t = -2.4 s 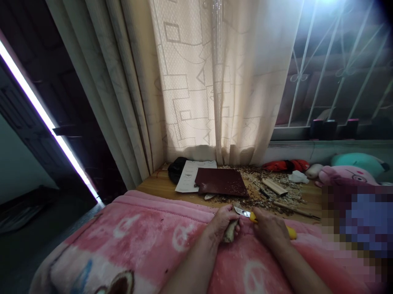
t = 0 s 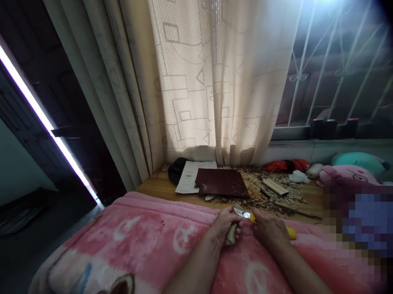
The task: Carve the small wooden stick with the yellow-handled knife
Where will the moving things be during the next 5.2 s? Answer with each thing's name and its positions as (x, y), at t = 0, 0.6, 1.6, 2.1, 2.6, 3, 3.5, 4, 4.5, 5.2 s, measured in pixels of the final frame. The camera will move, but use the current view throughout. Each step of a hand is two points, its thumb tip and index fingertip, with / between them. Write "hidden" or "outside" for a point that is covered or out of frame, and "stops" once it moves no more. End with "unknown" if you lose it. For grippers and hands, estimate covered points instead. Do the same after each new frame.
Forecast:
yellow-handled utility knife: (257, 219) (256, 219) (259, 217) (255, 218) (257, 217) (257, 217) (261, 215) (258, 217) (257, 217) (265, 214)
right hand: (258, 221)/(255, 218) (258, 222)/(254, 219) (259, 220)/(257, 218) (258, 220)/(254, 218) (260, 220)/(256, 218) (260, 220)/(256, 218) (262, 216)/(260, 216) (260, 220)/(256, 218) (260, 220)/(255, 216) (261, 214)/(262, 215)

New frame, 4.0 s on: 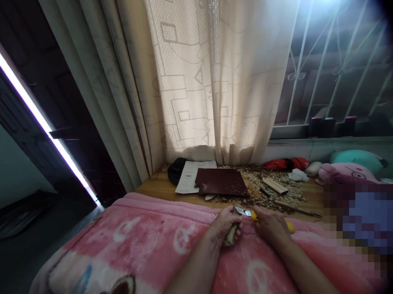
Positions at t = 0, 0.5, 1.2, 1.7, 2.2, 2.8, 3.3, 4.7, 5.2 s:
yellow-handled utility knife: (258, 216) (257, 216) (265, 212) (265, 211) (264, 213) (259, 214) stops
left hand: (244, 219)/(243, 213) (243, 221)/(244, 214) (242, 220)/(243, 215) (242, 219)/(245, 215) (240, 210)/(243, 212) stops
right hand: (260, 219)/(256, 217) (260, 219)/(255, 215) (261, 213)/(262, 213) (266, 213)/(263, 211) (264, 213)/(258, 209) (262, 217)/(257, 213) stops

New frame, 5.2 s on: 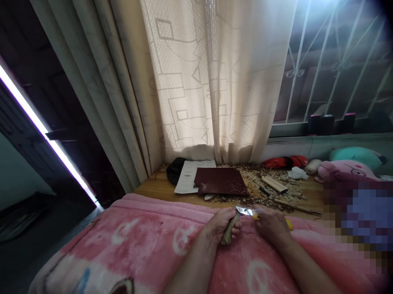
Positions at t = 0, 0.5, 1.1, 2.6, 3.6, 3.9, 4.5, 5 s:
yellow-handled utility knife: (259, 215) (260, 214) (259, 216) (265, 210) (256, 214) stops
right hand: (260, 217)/(256, 215) (262, 216)/(259, 214) (260, 218)/(256, 216) (265, 211)/(262, 209) (257, 217)/(251, 212) (257, 218)/(253, 216) stops

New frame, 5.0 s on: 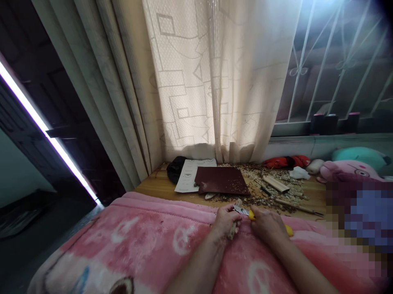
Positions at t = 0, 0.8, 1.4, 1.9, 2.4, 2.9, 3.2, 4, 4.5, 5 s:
yellow-handled utility knife: (255, 216) (263, 212) (258, 213) (255, 216) (255, 214) (261, 211) (260, 210) (254, 214) (255, 214) (262, 210)
right hand: (257, 218)/(253, 216) (258, 213)/(260, 212) (259, 215)/(256, 214) (256, 218)/(253, 216) (254, 216)/(253, 216) (259, 212)/(260, 212) (257, 212)/(259, 212) (254, 217)/(252, 215) (255, 215)/(253, 215) (258, 210)/(261, 211)

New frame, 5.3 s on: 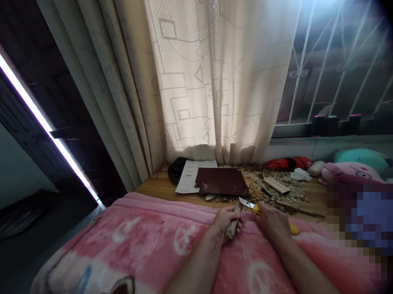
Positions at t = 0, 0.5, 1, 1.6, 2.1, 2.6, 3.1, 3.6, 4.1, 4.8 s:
yellow-handled utility knife: (261, 211) (254, 215) (254, 216) (255, 214) (262, 212) (260, 212) (255, 215) stops
right hand: (255, 212)/(259, 212) (255, 217)/(254, 217) (253, 218)/(252, 217) (249, 213)/(253, 215) (258, 212)/(260, 213) (255, 212)/(258, 213) (250, 214)/(253, 215) stops

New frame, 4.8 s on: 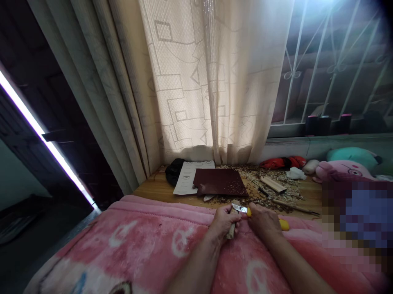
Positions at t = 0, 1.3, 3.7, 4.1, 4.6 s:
yellow-handled utility knife: (254, 212) (254, 213) (251, 208) (253, 202) (257, 199)
left hand: (245, 216)/(242, 212) (243, 218)/(241, 213) (236, 203)/(240, 211) (237, 205)/(239, 207) (232, 198)/(237, 203)
right hand: (250, 213)/(251, 214) (247, 212)/(251, 214) (240, 206)/(240, 197) (247, 203)/(247, 201) (252, 198)/(252, 195)

